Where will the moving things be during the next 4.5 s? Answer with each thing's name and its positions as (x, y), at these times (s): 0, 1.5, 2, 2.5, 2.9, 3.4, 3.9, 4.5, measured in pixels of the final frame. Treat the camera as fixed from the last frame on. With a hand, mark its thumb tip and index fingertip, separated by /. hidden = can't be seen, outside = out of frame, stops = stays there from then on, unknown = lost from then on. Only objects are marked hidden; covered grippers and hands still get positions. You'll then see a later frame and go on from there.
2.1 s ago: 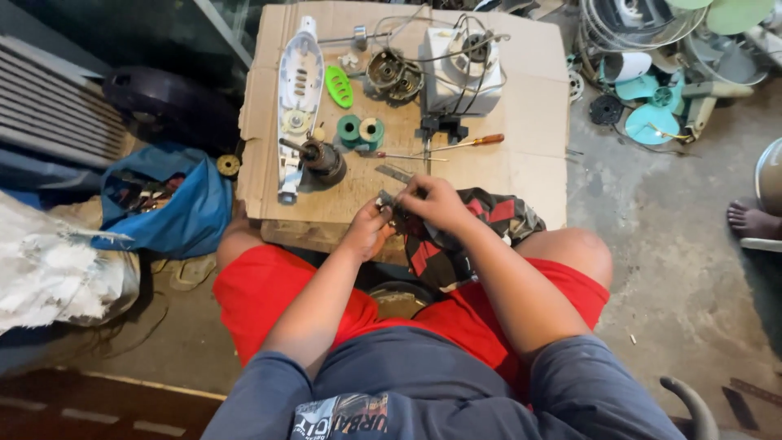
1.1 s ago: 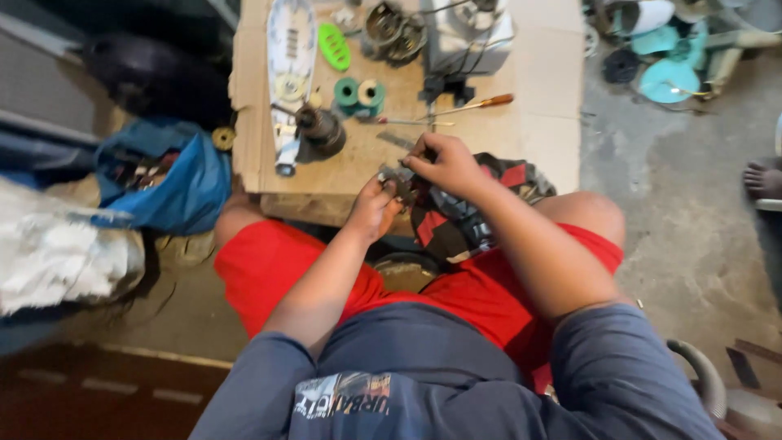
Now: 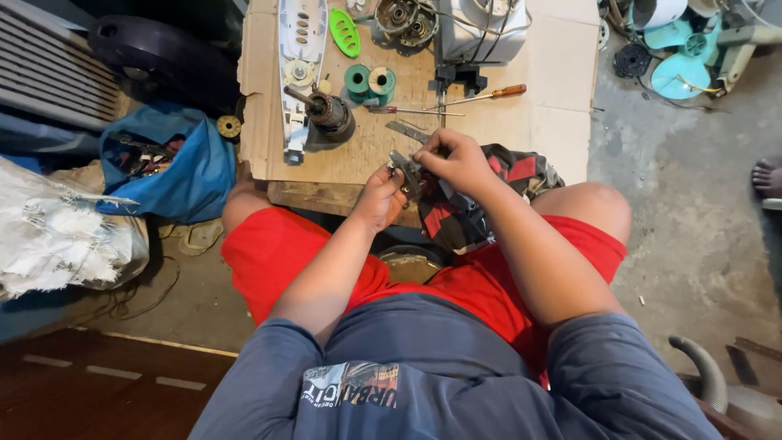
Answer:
gray metal fan motor end cover: (406, 175) (401, 196) (405, 185) stops
left hand: (402, 168)/(406, 162) (406, 181)/(408, 184) (405, 179)/(408, 174) (409, 184)/(407, 173) (411, 184)/(408, 176) (413, 186)/(407, 178) (411, 186)/(405, 181) (407, 183)/(409, 171)
right hand: (419, 157)/(423, 153) (425, 167)/(431, 163) (415, 171)/(420, 167) (421, 162)/(427, 157) (410, 172)/(418, 169) (412, 172)/(423, 169) (409, 174)/(417, 171) (413, 169)/(428, 173)

